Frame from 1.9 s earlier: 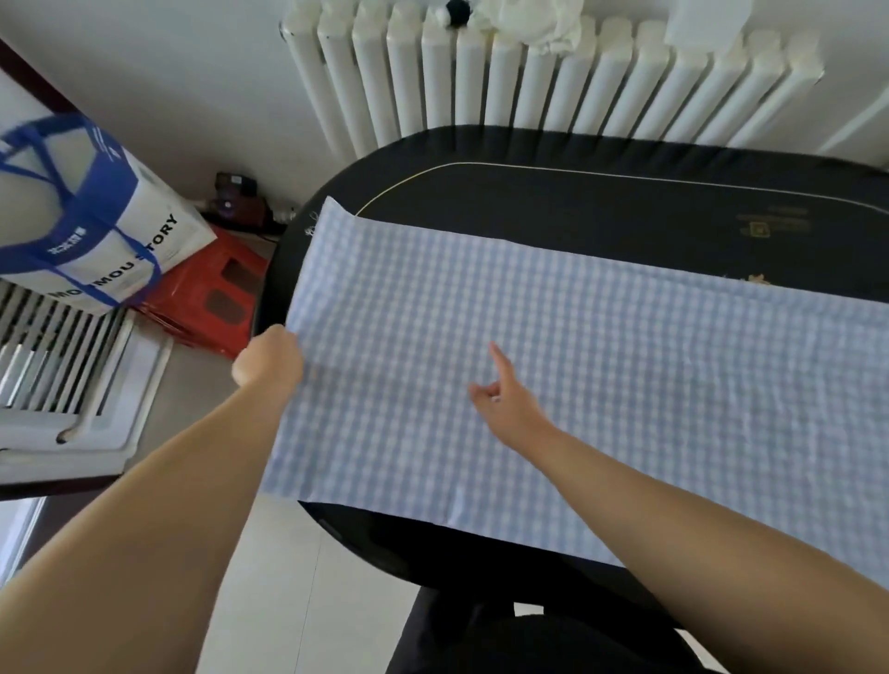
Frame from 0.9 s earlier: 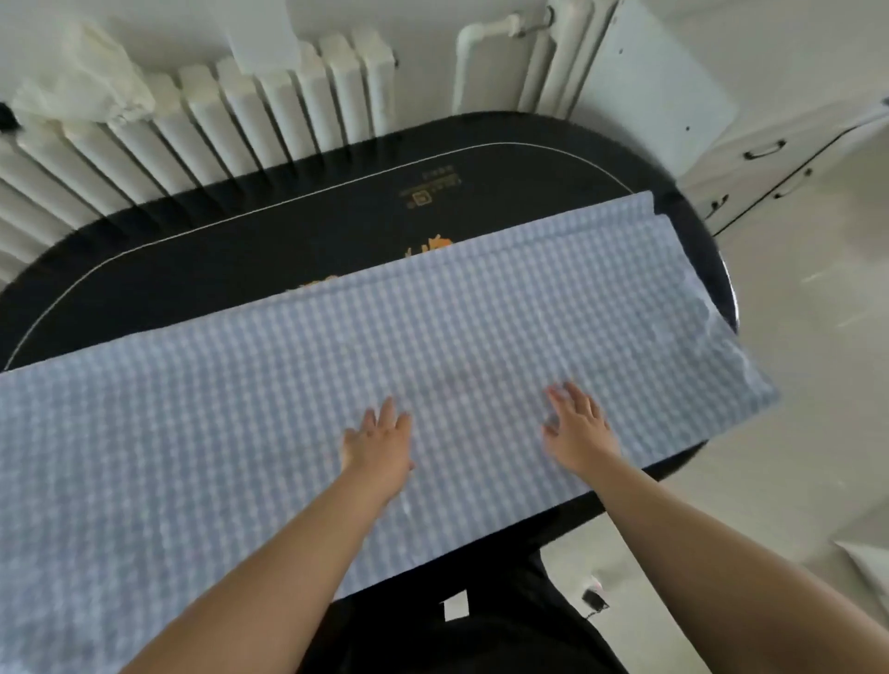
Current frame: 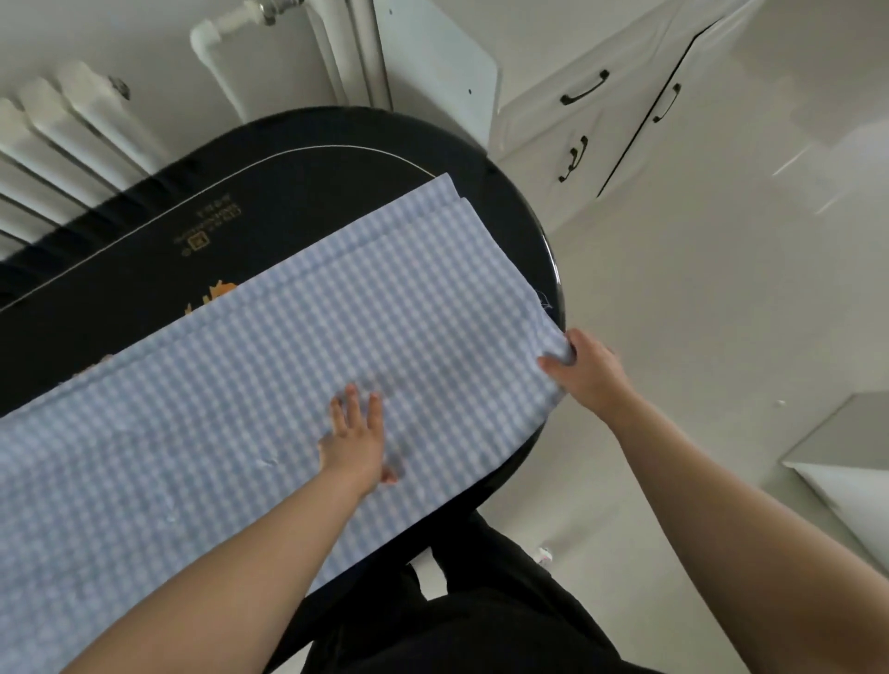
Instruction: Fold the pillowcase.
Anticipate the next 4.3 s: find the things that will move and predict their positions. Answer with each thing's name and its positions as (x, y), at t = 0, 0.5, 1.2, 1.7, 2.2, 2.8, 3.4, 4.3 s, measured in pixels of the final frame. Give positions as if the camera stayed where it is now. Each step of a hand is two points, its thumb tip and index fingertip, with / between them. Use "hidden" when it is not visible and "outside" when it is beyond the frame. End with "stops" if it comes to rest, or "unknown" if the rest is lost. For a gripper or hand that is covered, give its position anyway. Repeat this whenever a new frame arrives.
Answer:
blue checkered pillowcase: (222, 459) (227, 445) (218, 457) (218, 457) (247, 421) (232, 410) (236, 416) (213, 440)
left hand: (393, 475)/(369, 392) (394, 474)/(370, 389) (397, 467)/(372, 384) (397, 439)/(368, 375) (377, 272)/(376, 261) (402, 312)/(413, 315) (392, 347)/(395, 325) (317, 321)/(286, 295)
right hand: (537, 360)/(559, 359) (513, 363)/(522, 361) (506, 378)/(511, 342) (419, 322)/(436, 286) (431, 319)/(449, 292) (468, 324)/(475, 314) (453, 238)/(487, 236) (418, 281)/(419, 238)

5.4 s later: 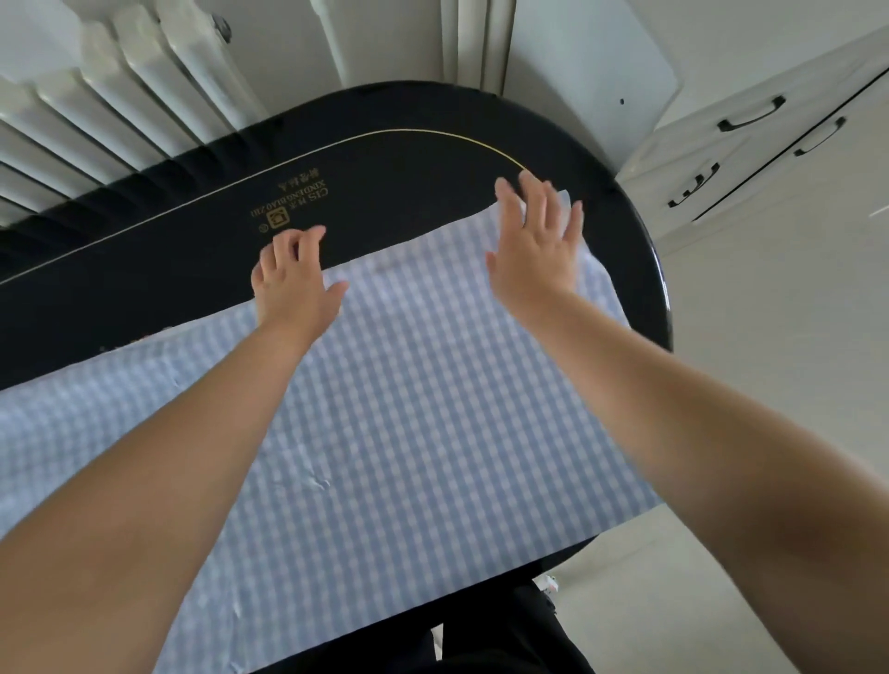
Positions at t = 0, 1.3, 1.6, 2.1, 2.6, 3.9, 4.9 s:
blue checkered pillowcase: (299, 466) (308, 456) (308, 456) (298, 472) (231, 576) (58, 544) (80, 531)
left hand: (343, 280)/(321, 235) (400, 360)/(371, 292) (401, 359)/(374, 294) (422, 419)/(428, 383) (478, 552)/(486, 507) outside outside
right hand: (500, 250)/(504, 184) (598, 225)/(605, 179) (460, 425)/(461, 382) (648, 476)/(636, 492) (648, 497)/(622, 507) outside/(88, 619) outside

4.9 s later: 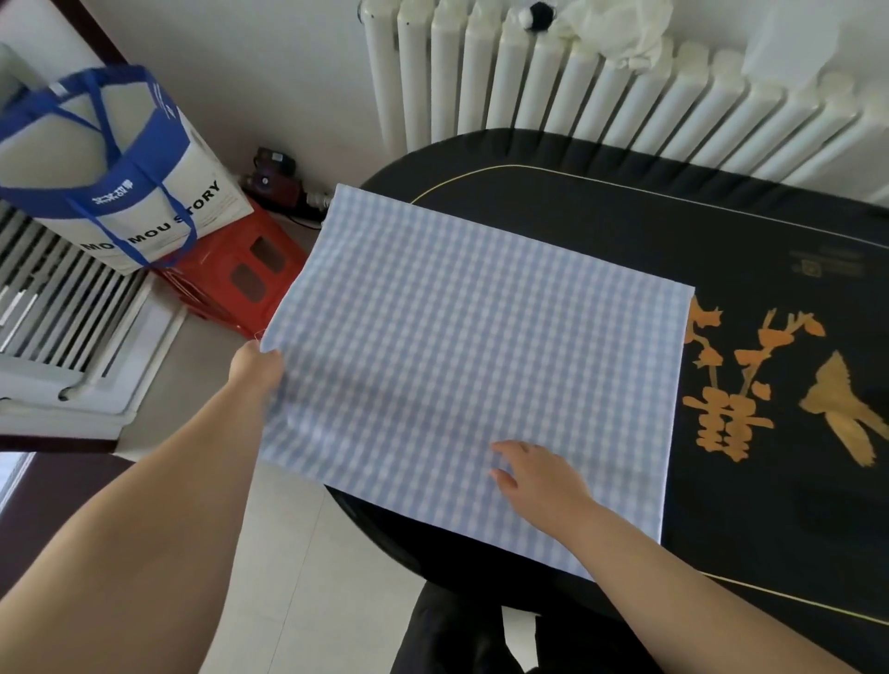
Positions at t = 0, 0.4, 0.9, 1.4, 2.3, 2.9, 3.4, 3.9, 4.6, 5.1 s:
blue checkered pillowcase: (472, 375) (468, 373) (463, 362) (470, 358) (572, 398) (570, 405) (571, 398) stops
left hand: (270, 355)/(268, 355) (273, 326)/(263, 338) (281, 351)/(273, 364) (281, 348)/(269, 332) (593, 441)/(609, 395) (553, 564)/(555, 471) (567, 571)/(585, 517) (528, 565)/(573, 537) (597, 570)/(607, 522) (550, 470)/(551, 428)
right hand: (494, 462)/(490, 439) (491, 467)/(489, 437) (480, 527)/(444, 488) (446, 551)/(415, 507) (568, 451)/(549, 447) (639, 449)/(642, 460) (661, 440)/(658, 436) (681, 466)/(695, 446) (654, 525)/(680, 452) (666, 517)/(638, 473)

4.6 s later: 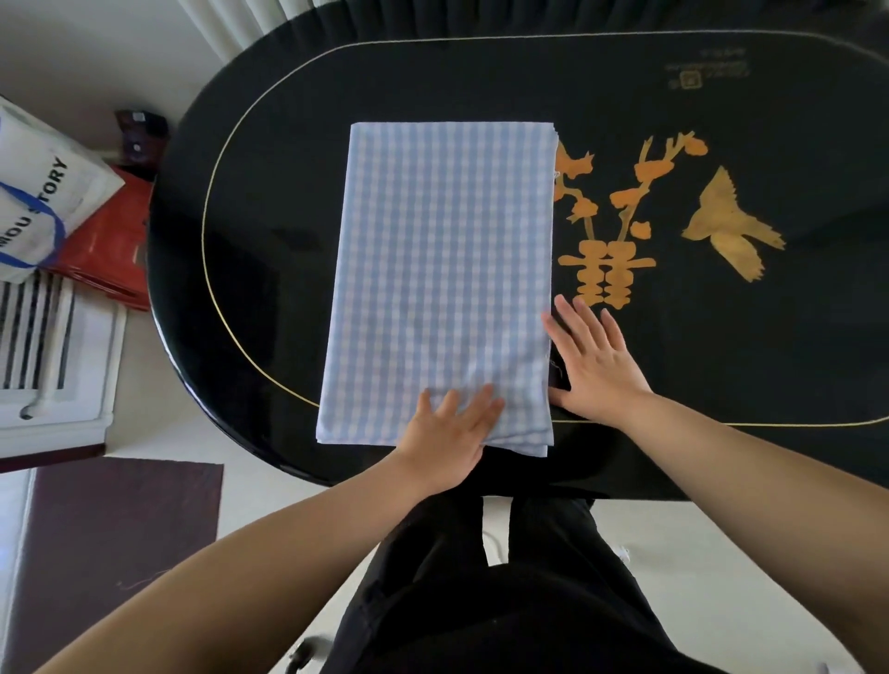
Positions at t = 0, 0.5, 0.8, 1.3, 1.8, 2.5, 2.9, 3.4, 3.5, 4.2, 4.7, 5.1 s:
blue checkered pillowcase: (444, 281) (444, 281) (448, 287) (454, 265) (452, 288) (449, 285) (449, 285) (449, 285) (449, 285) (449, 282) (450, 277) (454, 314)
left hand: (480, 441)/(491, 396) (416, 360)/(418, 320) (298, 361)/(358, 330) (348, 313)/(346, 328) (339, 315)/(342, 362) (456, 351)/(460, 304) (395, 345)/(398, 295) (380, 324)/(395, 297) (377, 319)/(395, 298) (331, 346)/(373, 295) (346, 334)/(364, 287) (340, 315)/(329, 322)
right hand: (536, 388)/(547, 310) (555, 378)/(519, 343) (535, 385)/(524, 350) (531, 335)/(536, 360) (551, 343)/(546, 384) (490, 348)/(494, 310) (527, 381)/(522, 306) (541, 394)/(526, 313) (540, 392)/(524, 315) (542, 346)/(526, 301) (539, 346)/(533, 291) (555, 347)/(554, 343)

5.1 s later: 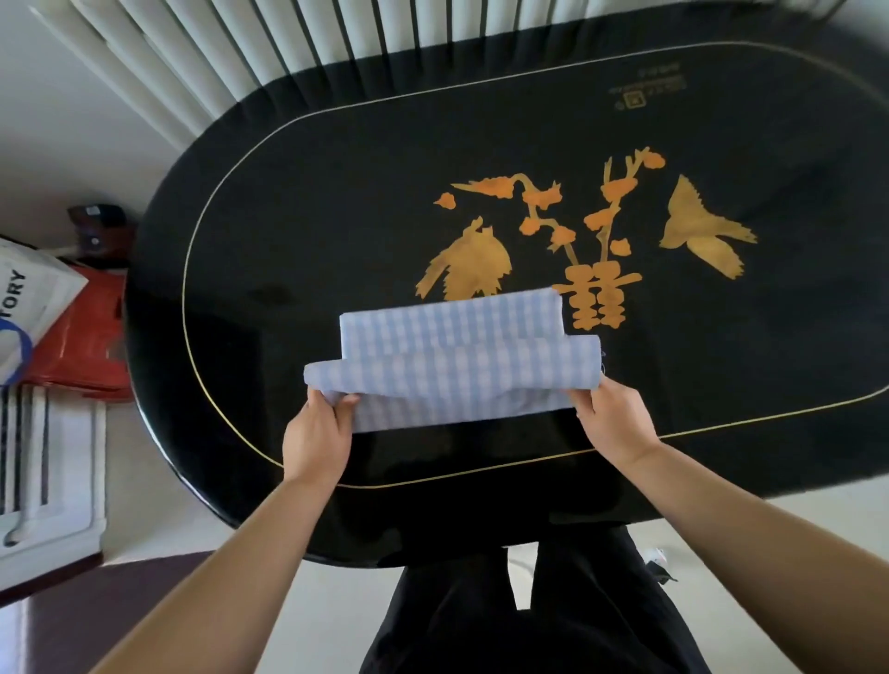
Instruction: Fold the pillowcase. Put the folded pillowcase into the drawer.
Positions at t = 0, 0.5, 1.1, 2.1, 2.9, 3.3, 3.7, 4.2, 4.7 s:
blue checkered pillowcase: (456, 361) (464, 377) (487, 390) outside outside outside outside outside outside
left hand: (344, 390)/(333, 398) (360, 353)/(350, 383) (377, 339)/(376, 380) outside outside outside outside outside outside
right hand: (566, 382)/(563, 376) (566, 367)/(581, 375) (585, 356)/(588, 370) outside outside outside outside outside outside

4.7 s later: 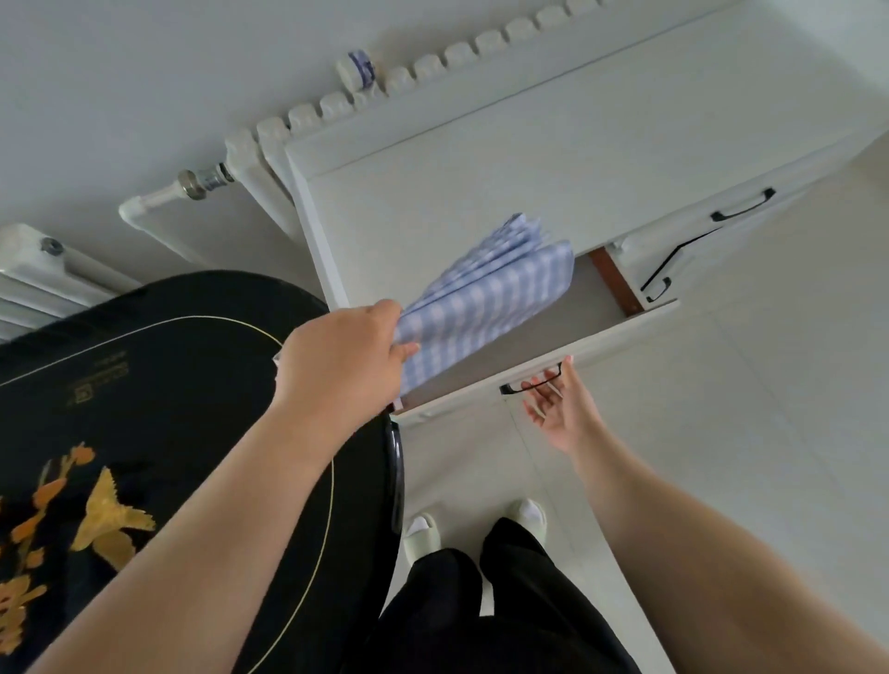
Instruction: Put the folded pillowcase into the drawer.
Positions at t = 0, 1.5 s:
white drawer with black handle: (528, 359) (501, 309)
left hand: (409, 326)/(383, 329) (404, 331)/(423, 288)
right hand: (561, 354)/(539, 369) (511, 330)/(506, 307)

